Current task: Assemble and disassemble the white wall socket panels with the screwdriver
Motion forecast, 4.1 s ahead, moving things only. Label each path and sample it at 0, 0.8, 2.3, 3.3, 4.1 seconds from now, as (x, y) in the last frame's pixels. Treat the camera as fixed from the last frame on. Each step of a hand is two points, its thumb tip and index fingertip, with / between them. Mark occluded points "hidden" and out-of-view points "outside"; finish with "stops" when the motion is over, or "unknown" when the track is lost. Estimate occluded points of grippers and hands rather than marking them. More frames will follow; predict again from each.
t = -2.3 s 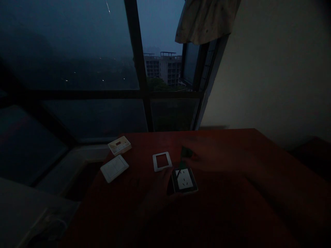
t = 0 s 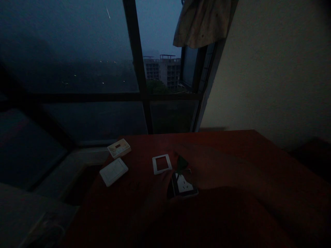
green-handled screwdriver: (181, 165) (181, 164) (181, 164) (186, 166) (216, 174)
left hand: (179, 198)/(174, 171) (179, 197)/(175, 171) (180, 197)/(174, 171) (180, 198)/(175, 171) (175, 182)/(176, 184)
right hand: (180, 172)/(170, 155) (183, 166)/(169, 151) (183, 166)/(168, 149) (194, 167)/(184, 164) (231, 172)/(229, 169)

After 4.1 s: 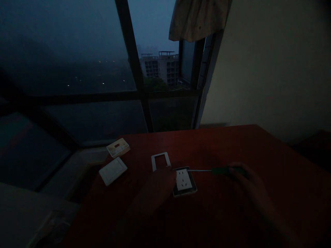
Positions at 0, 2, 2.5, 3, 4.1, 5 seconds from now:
green-handled screwdriver: (216, 171) (218, 179) (213, 177) (199, 169) stops
left hand: (175, 180)/(176, 182) (181, 178)/(181, 170) (179, 174)/(179, 166) (177, 176)/(177, 177) (179, 177)/(179, 172) (177, 174)/(178, 173)
right hand: (231, 169)/(229, 166) (233, 181)/(230, 180) (221, 181)/(213, 177) (197, 175)/(195, 173) (195, 175)/(193, 169) (195, 173)/(194, 167)

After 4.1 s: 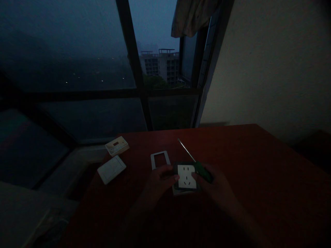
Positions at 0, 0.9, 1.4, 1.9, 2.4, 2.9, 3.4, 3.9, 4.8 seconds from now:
green-handled screwdriver: (198, 166) (198, 166) (196, 166) (199, 166) (200, 166) (198, 166) (190, 169) (195, 166) (197, 166)
white five-hole socket panel: (187, 176) (187, 174) (186, 175) (188, 175) (189, 175) (187, 176) (171, 184) (160, 183) (160, 184)
white socket back box: (185, 191) (185, 191) (185, 191) (185, 191) (185, 191) (185, 191) (185, 180) (185, 176) (185, 174)
left hand: (179, 176)/(178, 171) (176, 173)/(178, 172) (171, 171)/(175, 169) (132, 176)/(134, 175) (129, 179)/(131, 179) (155, 180)/(156, 170) (173, 197)/(173, 169) (160, 193)/(159, 171) (160, 165)/(159, 152)
right hand: (194, 174)/(193, 168) (195, 172)/(194, 166) (193, 172)/(192, 167) (196, 171)/(194, 168) (196, 171)/(195, 168) (194, 172)/(193, 170) (190, 176)/(187, 174) (195, 174)/(193, 171) (194, 172)/(193, 171)

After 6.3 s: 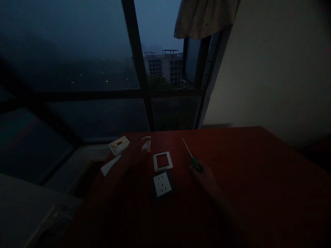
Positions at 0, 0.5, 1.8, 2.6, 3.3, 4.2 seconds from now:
green-handled screwdriver: (194, 161) (193, 161) (184, 171) (191, 172) stops
white five-hole socket panel: (162, 184) (162, 184) (172, 185) (178, 184) stops
white square cover frame: (162, 161) (164, 159) (175, 183) (179, 184) stops
left hand: (145, 150)/(151, 139) (166, 167)/(167, 152) (173, 201)/(172, 171) (174, 201)/(175, 173) stops
right hand: (191, 166)/(193, 169) (191, 167)/(192, 169) (180, 177)/(179, 175) (187, 177)/(186, 177) stops

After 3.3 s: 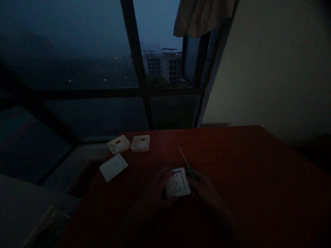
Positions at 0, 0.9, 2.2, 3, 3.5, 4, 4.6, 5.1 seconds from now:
green-handled screwdriver: (190, 170) (189, 170) (189, 171) (186, 173) (171, 174) (150, 159) stops
white five-hole socket panel: (176, 183) (176, 182) (178, 182) (139, 156) (135, 157) stops
white square cover frame: (178, 182) (177, 180) (179, 180) (140, 156) (135, 157) stops
left hand: (173, 198)/(175, 173) (173, 197)/(176, 173) (176, 197)/(182, 176) (141, 164)/(141, 155) (145, 175)/(147, 175) (157, 195)/(159, 195) (180, 173)/(184, 174) (178, 172)/(183, 171)
right hand: (186, 176)/(184, 176) (187, 174)/(184, 175) (184, 177)/(184, 176) (186, 177)/(184, 181) (171, 170)/(172, 162) (163, 159)/(165, 150) (183, 165)/(178, 167) (181, 165)/(175, 166)

